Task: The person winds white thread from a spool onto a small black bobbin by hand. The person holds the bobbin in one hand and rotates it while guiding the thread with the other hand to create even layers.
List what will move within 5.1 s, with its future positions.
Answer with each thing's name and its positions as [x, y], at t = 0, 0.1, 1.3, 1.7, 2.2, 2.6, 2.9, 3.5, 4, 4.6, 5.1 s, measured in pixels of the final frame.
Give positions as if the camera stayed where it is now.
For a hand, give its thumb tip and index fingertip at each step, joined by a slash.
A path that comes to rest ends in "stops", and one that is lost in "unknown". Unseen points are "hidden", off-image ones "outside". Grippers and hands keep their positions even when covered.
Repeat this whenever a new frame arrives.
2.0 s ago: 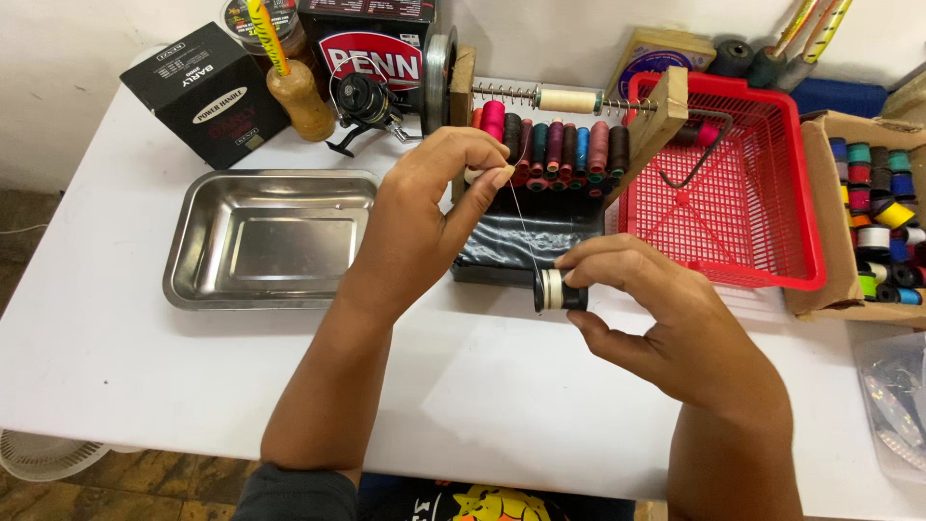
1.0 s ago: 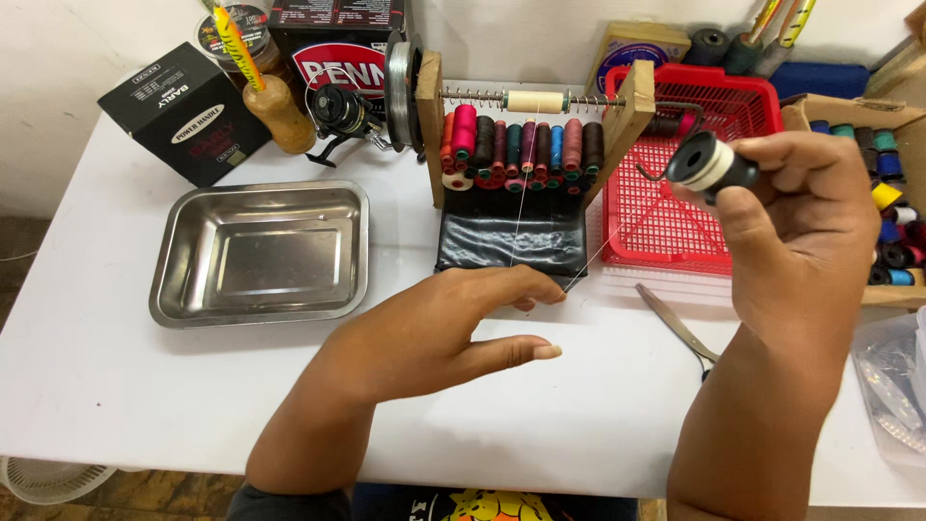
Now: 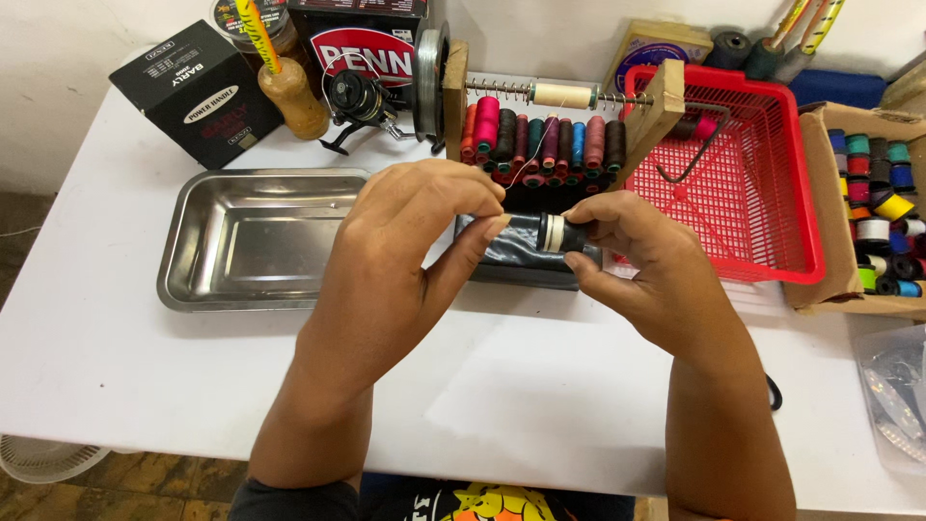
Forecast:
small black bobbin with white thread: [560, 233] [555, 236] [551, 280] [704, 287] [778, 167] [696, 165] [614, 194] [555, 259] [581, 299] [766, 288] [747, 176]
strand of white thread: [506, 203] [507, 201] [510, 191] [572, 223] [581, 259] [565, 291] [543, 269] [509, 198] [529, 204] [593, 241] [578, 252]
left hand: [497, 218]/[493, 216] [496, 212]/[493, 211] [501, 176]/[494, 178] [554, 220]/[559, 223] [569, 307]/[570, 270] [555, 327]/[553, 296] [530, 283]/[529, 288] [496, 191]/[496, 191] [524, 194]/[520, 194] [577, 247]/[581, 246] [570, 297]/[568, 261]
right hand: [570, 263]/[573, 221] [565, 267]/[565, 225] [569, 302]/[560, 277] [751, 325]/[764, 268] [814, 187]/[830, 165] [716, 177]/[725, 156] [631, 212]/[632, 182] [575, 288]/[568, 245] [599, 331]/[597, 287] [817, 326]/[832, 260] [779, 197]/[795, 163]

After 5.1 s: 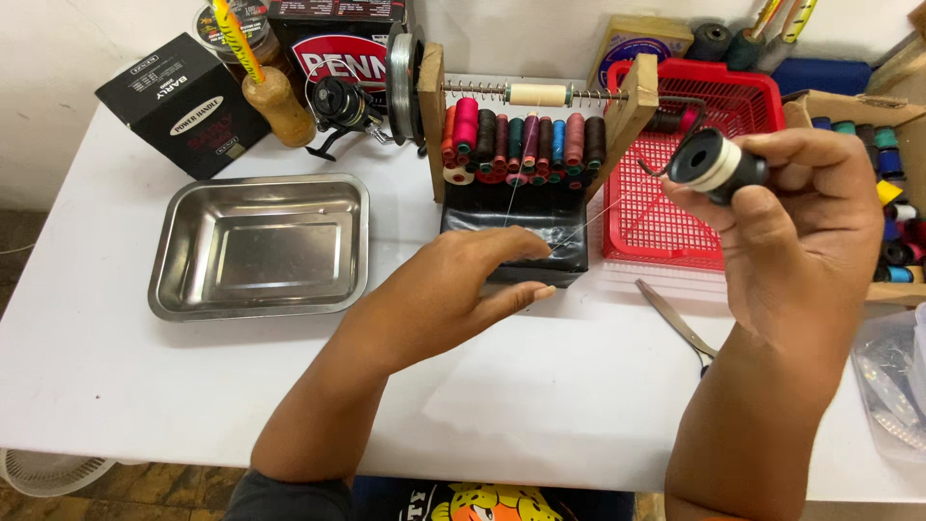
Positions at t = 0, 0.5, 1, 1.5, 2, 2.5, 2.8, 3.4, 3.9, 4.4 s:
small black bobbin with white thread: [716, 166] [636, 165] [567, 201] [538, 237] [532, 261] [546, 277] [620, 296] [729, 302] [740, 151] [627, 163]
strand of white thread: [554, 247] [539, 286] [517, 256] [491, 200] [492, 192] [497, 193] [539, 219] [563, 228] [562, 270] [539, 302]
left hand: [548, 293]/[547, 257] [532, 320]/[526, 300] [499, 270]/[499, 268] [471, 206]/[471, 204] [479, 183]/[475, 184] [490, 181]/[484, 183] [526, 214]/[523, 217] [554, 241]/[559, 218] [553, 350]/[555, 283] [532, 349]/[526, 322]
right hand: [747, 186]/[763, 151] [650, 180]/[662, 151] [580, 222]/[585, 188] [556, 265]/[551, 226] [551, 288]/[544, 247] [562, 308]/[554, 262] [653, 326]/[648, 273] [781, 338]/[787, 267] [768, 170]/[790, 144] [639, 179]/[655, 150]

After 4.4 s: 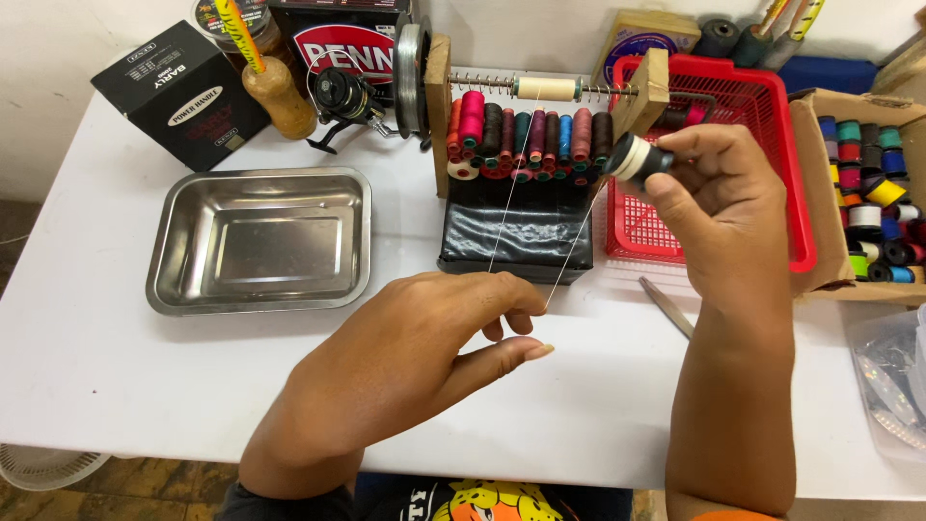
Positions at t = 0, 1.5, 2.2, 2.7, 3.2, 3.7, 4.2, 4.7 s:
small black bobbin with white thread: [638, 161] [526, 263] [620, 318] [799, 277] [716, 151] [606, 176] [550, 219] [534, 251]
strand of white thread: [548, 301] [470, 183] [533, 215] [575, 244] [569, 279] [530, 279] [490, 222] [480, 192]
left hand: [544, 349]/[536, 321] [453, 168]/[453, 168] [521, 206]/[519, 206] [557, 251]/[556, 251] [560, 350]/[561, 292] [527, 310]/[514, 306] [477, 227]/[476, 233] [465, 187]/[465, 190]
right hand: [650, 177]/[667, 148] [546, 283]/[533, 260] [666, 350]/[655, 314] [856, 299]/[865, 248] [750, 160]/[753, 142] [621, 187]/[625, 163] [564, 241]/[561, 207] [552, 277]/[546, 235]

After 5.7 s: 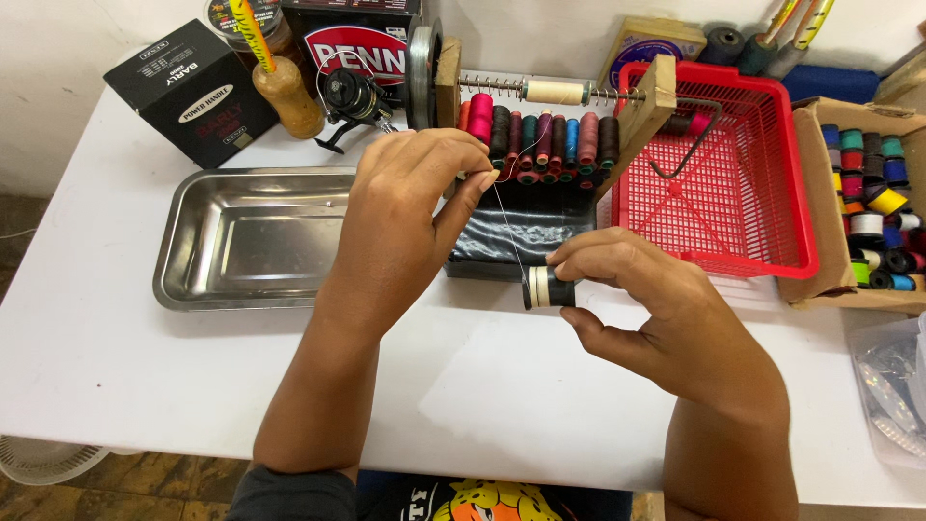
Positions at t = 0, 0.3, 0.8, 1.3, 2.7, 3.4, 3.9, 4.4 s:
small black bobbin with white thread: [548, 287] [573, 312] [792, 287] [753, 196] [536, 264] [586, 280] [709, 189] [709, 157]
strand of white thread: [496, 187] [513, 193] [581, 242] [580, 293] [505, 189] [528, 197] [574, 215] [575, 235]
left hand: [490, 173]/[484, 174] [505, 181]/[501, 181] [564, 245]/[568, 247] [575, 340]/[570, 317] [490, 190]/[490, 192] [522, 188]/[516, 194] [563, 224]/[559, 233] [570, 249]/[563, 248]
right hand: [563, 311]/[559, 277] [594, 345]/[593, 297] [827, 331]/[854, 256] [781, 230]/[811, 178] [552, 292]/[545, 250] [602, 315]/[616, 272] [734, 223]/[756, 176] [733, 179]/[747, 150]

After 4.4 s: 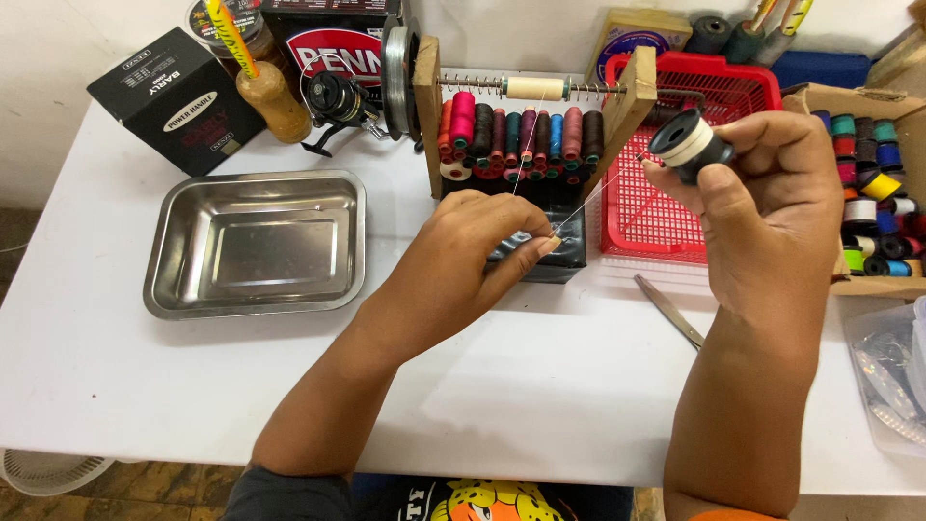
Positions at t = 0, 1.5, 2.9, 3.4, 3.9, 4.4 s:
small black bobbin with white thread: [690, 148] [573, 281] [681, 159] [618, 169] [547, 220] [524, 259]
strand of white thread: [557, 232] [525, 214] [548, 295] [526, 302] [488, 230] [472, 185]
left hand: [551, 245]/[545, 245] [516, 208]/[507, 219] [545, 354]/[541, 304] [516, 329]/[506, 320] [476, 247]/[469, 245] [459, 169]/[451, 178]
right hand: [714, 170]/[728, 140] [605, 310]/[596, 255] [701, 172]/[715, 147] [635, 183]/[640, 153] [559, 247]/[556, 206] [541, 287]/[529, 248]

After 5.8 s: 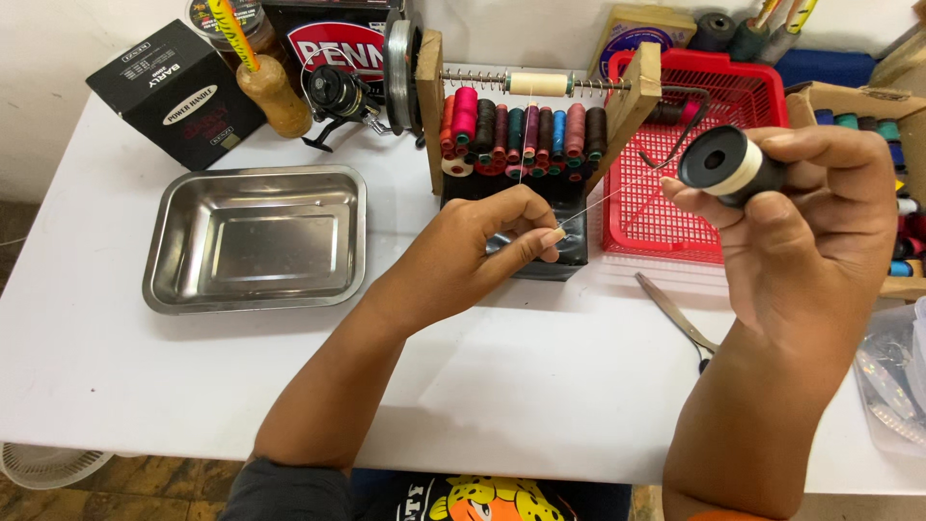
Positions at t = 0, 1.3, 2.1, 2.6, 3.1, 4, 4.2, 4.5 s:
small black bobbin with white thread: [729, 165] [535, 234] [566, 256] [659, 215] [699, 152] [563, 196] [548, 214] [533, 243]
strand of white thread: [563, 226] [495, 188] [524, 205] [563, 225] [568, 239] [510, 244] [494, 205] [490, 187]
left hand: [555, 239]/[550, 242] [477, 194]/[477, 195] [514, 197]/[514, 205] [554, 233]/[555, 245] [555, 322]/[563, 246] [493, 261]/[489, 260] [476, 227]/[476, 224] [471, 195]/[471, 194]
right hand: [758, 198]/[780, 150] [554, 256]/[545, 226] [590, 286]/[580, 249] [686, 242]/[704, 198] [724, 171]/[740, 139] [575, 220]/[577, 186] [565, 241]/[561, 204] [552, 271]/[540, 239]

